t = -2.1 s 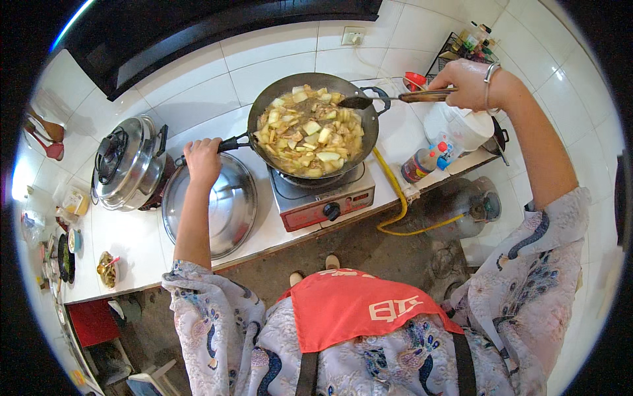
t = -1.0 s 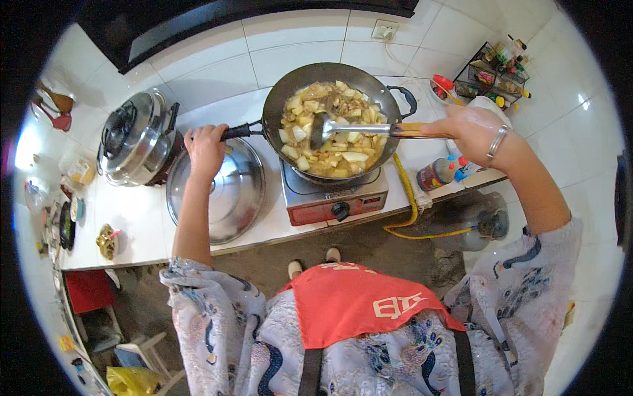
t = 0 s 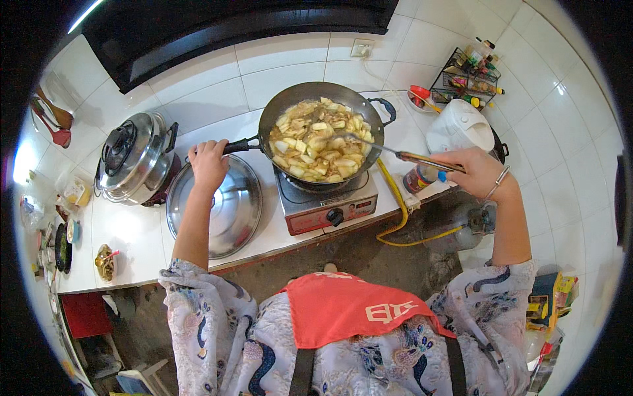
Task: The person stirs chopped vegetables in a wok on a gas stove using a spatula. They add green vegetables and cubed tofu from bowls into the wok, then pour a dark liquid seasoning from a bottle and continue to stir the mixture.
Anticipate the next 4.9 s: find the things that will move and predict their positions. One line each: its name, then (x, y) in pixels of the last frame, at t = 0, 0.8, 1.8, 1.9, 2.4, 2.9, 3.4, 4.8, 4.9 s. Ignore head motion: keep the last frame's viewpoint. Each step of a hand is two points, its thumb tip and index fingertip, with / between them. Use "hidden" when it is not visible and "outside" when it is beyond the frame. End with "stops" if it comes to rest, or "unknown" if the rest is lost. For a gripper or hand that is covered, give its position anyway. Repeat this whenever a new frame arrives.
metal spatula with wooden handle: (394, 151) (366, 130) (363, 147) (357, 155) (355, 150) (372, 141) (350, 158) (117, 223) (121, 226)
white bowl with pink fruit pattern: (106, 263) (106, 263) (106, 263) (106, 263) (106, 263) (106, 263) (106, 263) (121, 260) (120, 260)
left hand: (224, 158)/(224, 143) (224, 158)/(224, 143) (230, 157)/(223, 145) (227, 157)/(224, 143) (219, 172)/(219, 152) (217, 179)/(219, 160) (218, 169)/(219, 149) (125, 276)/(123, 273) (125, 275)/(121, 271)
right hand: (443, 174)/(428, 157) (411, 154)/(395, 138) (408, 191)/(401, 173) (399, 194)/(393, 175) (389, 194)/(395, 176) (388, 205)/(388, 186) (363, 208)/(369, 191) (113, 261)/(117, 257) (116, 264)/(119, 260)

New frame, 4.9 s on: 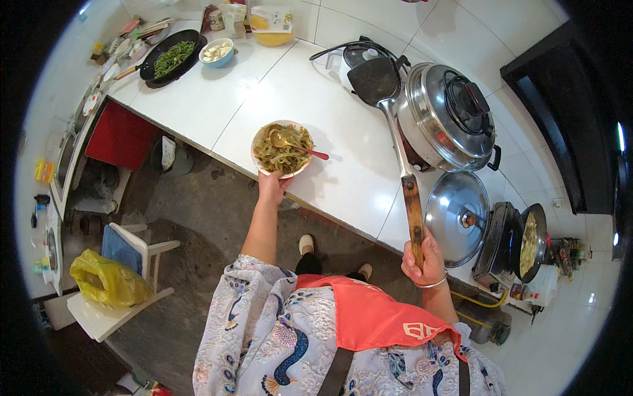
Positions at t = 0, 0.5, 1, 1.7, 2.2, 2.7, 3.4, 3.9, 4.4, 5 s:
metal spatula with wooden handle: (405, 166) (437, 202) (528, 270) (531, 261) (526, 253) stops
white bowl with pink fruit pattern: (283, 149) (337, 150) (477, 209) (523, 230) (529, 235) (525, 229) (522, 229) stops
gold spoon with pink handle: (299, 148) (353, 153) (474, 207) (520, 235) (536, 245) (541, 254) (531, 253) (528, 253) (535, 256) (529, 255)
left hand: (280, 173)/(270, 160) (320, 176)/(310, 154) (461, 230)/(461, 209) (514, 240)/(515, 222) (521, 247)/(521, 230) (518, 246)/(518, 224) (513, 245)/(513, 225) stops
right hand: (432, 235)/(412, 219) (458, 273)/(442, 253) (515, 314)/(518, 302) (532, 296)/(537, 286) (539, 266)/(532, 264) (545, 267)/(542, 268) (537, 258)/(535, 259) (532, 257)/(532, 257) (541, 264)/(539, 261) (532, 262)/(531, 262)

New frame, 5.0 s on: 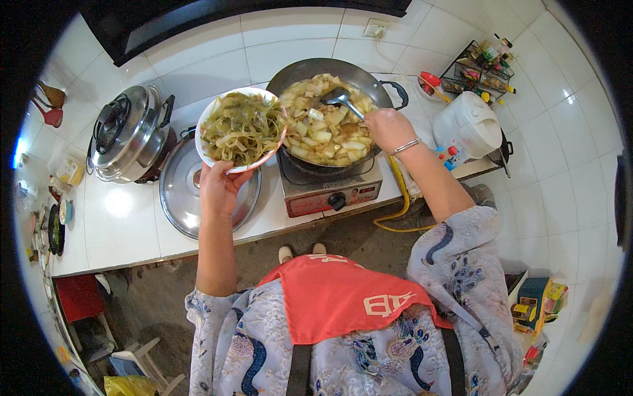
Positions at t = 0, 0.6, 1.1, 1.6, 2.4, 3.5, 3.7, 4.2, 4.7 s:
white bowl with pink fruit pattern: (241, 130) (245, 123) (283, 85) (307, 72) (286, 64) (304, 85) (297, 79) (299, 73) (310, 78)
gold spoon with pink handle: (354, 123) (361, 119) (362, 129) (367, 122) (375, 133) (366, 106) (368, 109) (360, 137) (362, 137)
left hand: (229, 161)/(222, 144) (231, 154)/(223, 133) (266, 106)/(258, 75) (283, 84)/(284, 53) (264, 88)/(260, 52) (272, 98)/(277, 63) (269, 99)/(270, 64) (278, 103)/(268, 71) (287, 106)/(276, 75)
right hand: (367, 126)/(368, 127) (375, 117)/(377, 122) (377, 130)/(376, 131) (385, 129)/(384, 127) (395, 138)/(392, 134) (387, 119)/(378, 109) (389, 125)/(381, 114) (384, 145)/(375, 137) (387, 145)/(379, 136)

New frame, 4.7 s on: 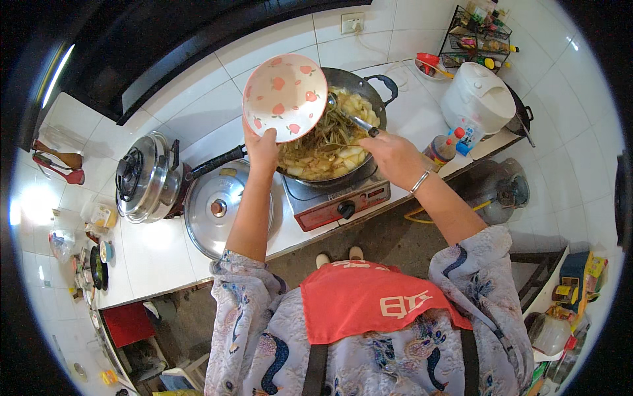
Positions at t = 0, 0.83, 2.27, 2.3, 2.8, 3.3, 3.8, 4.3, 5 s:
white bowl with pink fruit pattern: (286, 98) (240, 157) (249, 201) (250, 202) (262, 200) (255, 210) (246, 211) (248, 212) (243, 215)
gold spoon with pink handle: (346, 146) (355, 134) (379, 160) (380, 161) (384, 174) (336, 388) outside (287, 207) outside
left hand: (271, 131)/(253, 105) (240, 188)/(241, 173) (243, 232)/(238, 210) (243, 233)/(238, 211) (253, 231)/(247, 209) (250, 241)/(243, 219) (241, 243)/(234, 220) (245, 244)/(237, 219) (240, 248)/(232, 225)
right hand: (374, 148)/(364, 140) (360, 137)/(363, 137) (399, 163)/(395, 162) (400, 164)/(396, 163) (429, 168)/(419, 170) (388, 298)/(386, 293) (386, 293)/(381, 294) (333, 188)/(322, 192) (344, 388)/(319, 382)

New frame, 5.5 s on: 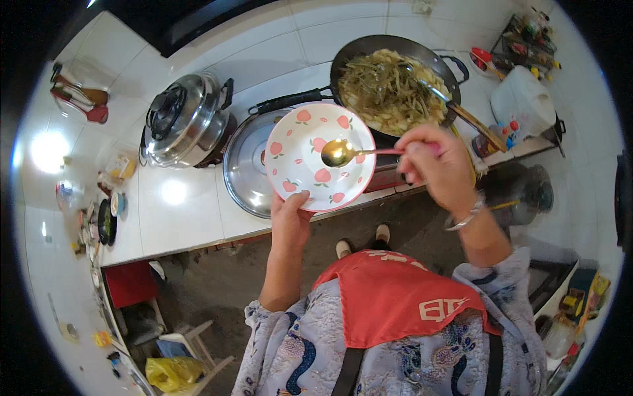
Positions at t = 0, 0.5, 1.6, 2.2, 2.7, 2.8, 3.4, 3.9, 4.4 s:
metal spatula with wooden handle: (450, 104) (450, 104) (447, 102) (463, 83) (415, 64) (410, 75) (478, 113) (456, 75) (405, 50)
white bowl with pink fruit pattern: (320, 157) (231, 203) (202, 219) stops
gold spoon with pink handle: (376, 151) (259, 186) (210, 209) stops
left hand: (304, 194)/(294, 169) (237, 228)/(227, 215) (214, 215)/(210, 215) (291, 114)/(285, 97) (292, 112)/(285, 95) (290, 114)/(283, 98) (293, 111)/(290, 95) stops
right hand: (414, 146)/(403, 147) (291, 185)/(291, 162) (471, 133)/(474, 119) (509, 117)/(498, 95) (465, 76)/(444, 61) (468, 83)/(443, 73) (534, 144)/(517, 125) (506, 101)/(491, 80) (459, 48)/(437, 44)

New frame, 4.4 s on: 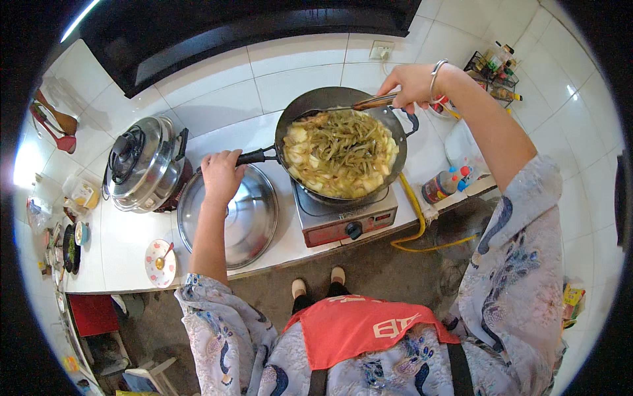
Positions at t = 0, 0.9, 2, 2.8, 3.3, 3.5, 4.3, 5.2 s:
metal spatula with wooden handle: (349, 107) (399, 149) (412, 167) (417, 163) (371, 181) (373, 172) (391, 143) (346, 142)
right hand: (403, 104)/(382, 99) (456, 162)/(434, 151) (468, 167)/(453, 159) (458, 200)/(449, 183) (426, 218)/(415, 193) (428, 208)/(416, 185) (443, 185)/(428, 163) (416, 156)/(397, 148)

